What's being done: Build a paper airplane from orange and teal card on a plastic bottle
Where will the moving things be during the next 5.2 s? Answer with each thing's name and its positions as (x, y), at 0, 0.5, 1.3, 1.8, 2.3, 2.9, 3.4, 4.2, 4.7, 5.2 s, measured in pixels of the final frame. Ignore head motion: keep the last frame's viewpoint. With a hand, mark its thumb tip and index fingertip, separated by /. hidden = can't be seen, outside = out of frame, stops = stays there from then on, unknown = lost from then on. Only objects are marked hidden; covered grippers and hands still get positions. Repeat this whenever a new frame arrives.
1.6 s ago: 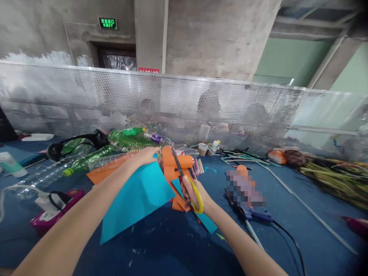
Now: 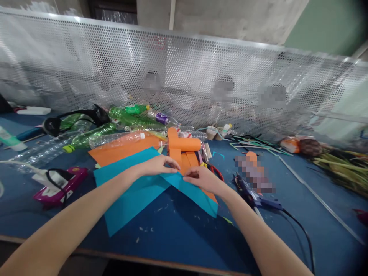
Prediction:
teal card strip: (193, 192) (186, 197) (172, 195) (176, 201) (186, 205) (188, 214) (189, 213) (191, 218) (193, 221) (193, 221)
pink pen: hidden hidden hidden hidden hidden hidden hidden (210, 151) (189, 174) (189, 177)
left hand: (177, 172)/(180, 171) (176, 166)/(177, 164) (180, 165)/(181, 160) (181, 168)/(181, 160) (181, 168)/(180, 159) (189, 186)/(183, 182) (191, 216)/(193, 204) (181, 189)/(185, 175) (182, 186)/(184, 190) (183, 184)/(186, 190)
right hand: (183, 179)/(184, 180) (181, 175)/(181, 180) (181, 173)/(183, 176) (183, 174)/(185, 179) (187, 178)/(188, 180) (200, 167)/(210, 163) (205, 165)/(220, 158) (211, 150)/(209, 151) (176, 174)/(182, 179) (175, 176)/(184, 178)

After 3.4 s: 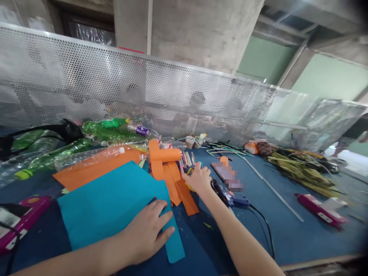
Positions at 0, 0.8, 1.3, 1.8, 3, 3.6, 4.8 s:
teal card strip: (170, 226) (172, 230) (174, 234) (174, 234) (173, 229) (168, 229) (168, 229)
pink pen: hidden (187, 161) (169, 185) (169, 188) (175, 176) (171, 182) (174, 180)
left hand: (172, 229)/(174, 215) (161, 203)/(165, 187) (163, 199)/(165, 202) (164, 197)/(167, 203) (165, 218)/(170, 205) (167, 226)/(169, 208) (166, 227)/(169, 209)
right hand: (185, 174)/(197, 165) (188, 160)/(186, 161) (156, 188)/(163, 192) (155, 190)/(164, 190) (177, 168)/(179, 176) (167, 178)/(174, 182) (171, 177)/(177, 181)

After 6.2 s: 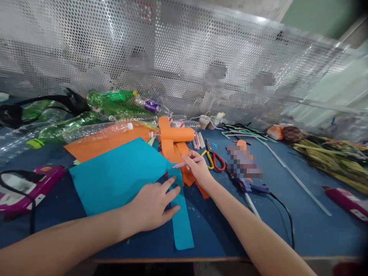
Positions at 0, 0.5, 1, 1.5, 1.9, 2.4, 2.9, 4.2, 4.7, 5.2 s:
teal card strip: (180, 210) (180, 210) (180, 209) (180, 210) (180, 209) (186, 194) hidden (176, 199) stops
pink pen: (185, 163) (184, 164) (192, 161) (193, 162) (193, 161) (197, 149) (182, 165) (184, 165) (186, 162) (182, 166)
right hand: (183, 155)/(190, 162) (179, 158)/(186, 163) (190, 154)/(197, 161) (190, 156)/(197, 161) (191, 154)/(197, 160) (198, 144)/(188, 148) (177, 174)/(173, 162) (174, 168)/(178, 161) (181, 156)/(184, 162) (176, 162)/(183, 166)

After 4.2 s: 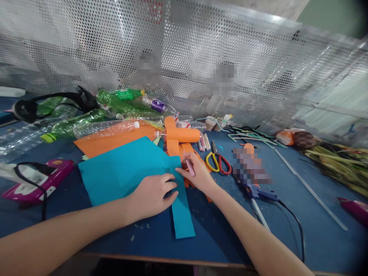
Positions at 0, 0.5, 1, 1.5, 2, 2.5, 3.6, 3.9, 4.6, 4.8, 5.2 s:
teal card strip: (181, 199) (180, 200) (181, 200) (178, 188) stops
pink pen: (189, 166) (191, 163) (187, 167) (190, 161) (186, 167) (185, 169) (185, 168) (189, 167) (192, 168) (192, 166) (201, 153)
left hand: (177, 191)/(179, 187) (177, 195)/(178, 188) (176, 195)/(178, 188) (179, 198)/(178, 181) (179, 197)/(180, 184) (179, 200)/(179, 185) (179, 200)/(180, 184) (179, 200)/(180, 184) (179, 200)/(179, 184) (178, 200)/(179, 185) (160, 162)/(168, 160)
right hand: (180, 168)/(184, 162) (187, 157)/(190, 163) (182, 162)/(189, 167) (190, 154)/(193, 161) (180, 163)/(187, 166) (179, 164)/(186, 169) (180, 164)/(186, 169) (185, 164)/(191, 167) (188, 164)/(195, 167) (190, 161)/(197, 166) (204, 148)/(203, 155)

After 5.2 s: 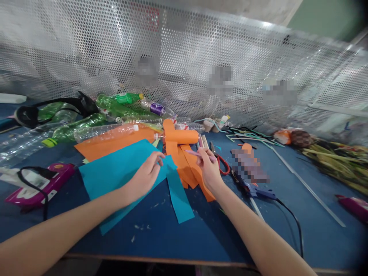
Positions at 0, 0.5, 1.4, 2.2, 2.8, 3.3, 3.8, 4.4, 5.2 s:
teal card strip: (178, 190) (177, 191) (178, 192) (177, 191) (171, 189) (158, 168) (153, 152) (159, 160) (159, 161)
scissors with yellow and red handles: (215, 156) (215, 156) (215, 156) (215, 156) (212, 157) (205, 146) (176, 171) stops
pink pen: (198, 154) (188, 163) (182, 167) (191, 159) stops
left hand: (159, 163)/(167, 161) (168, 171)/(170, 158) (172, 174)/(174, 171) (172, 171)/(160, 166) (169, 179)/(167, 167) (162, 154)/(160, 146) (155, 143)/(154, 137) (160, 149)/(159, 143) (159, 150)/(157, 142)
right hand: (202, 149)/(201, 156) (192, 153)/(196, 162) (185, 156)/(187, 166) (193, 157)/(194, 159) (213, 161)/(216, 163) (196, 150)/(195, 155) (176, 173)/(173, 184) (174, 174)/(173, 183) (172, 173)/(181, 185)

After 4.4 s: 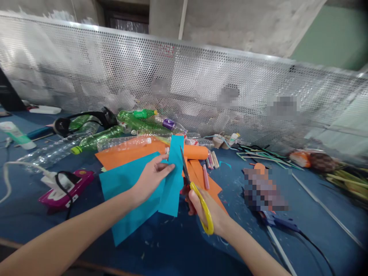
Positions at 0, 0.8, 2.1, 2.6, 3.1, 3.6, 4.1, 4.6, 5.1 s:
teal card strip: (173, 175) (172, 176) (173, 162) (173, 154) (161, 159) (164, 162) stops
scissors with yellow and red handles: (191, 187) (191, 186) (192, 183) (192, 188) (183, 190) stops
left hand: (175, 164)/(173, 158) (174, 165)/(171, 156) (183, 177)/(178, 187) (171, 165)/(173, 176) (167, 160)/(167, 177) (170, 165)/(170, 180) (172, 169)/(172, 183) unknown
right hand: (187, 190)/(185, 199) (186, 189)/(193, 202) (189, 184)/(195, 199) (196, 195)/(189, 203) (187, 204)/(184, 209) (185, 204)/(184, 210) (186, 202)/(183, 209) (187, 200)/(184, 207) (186, 198)/(183, 206)

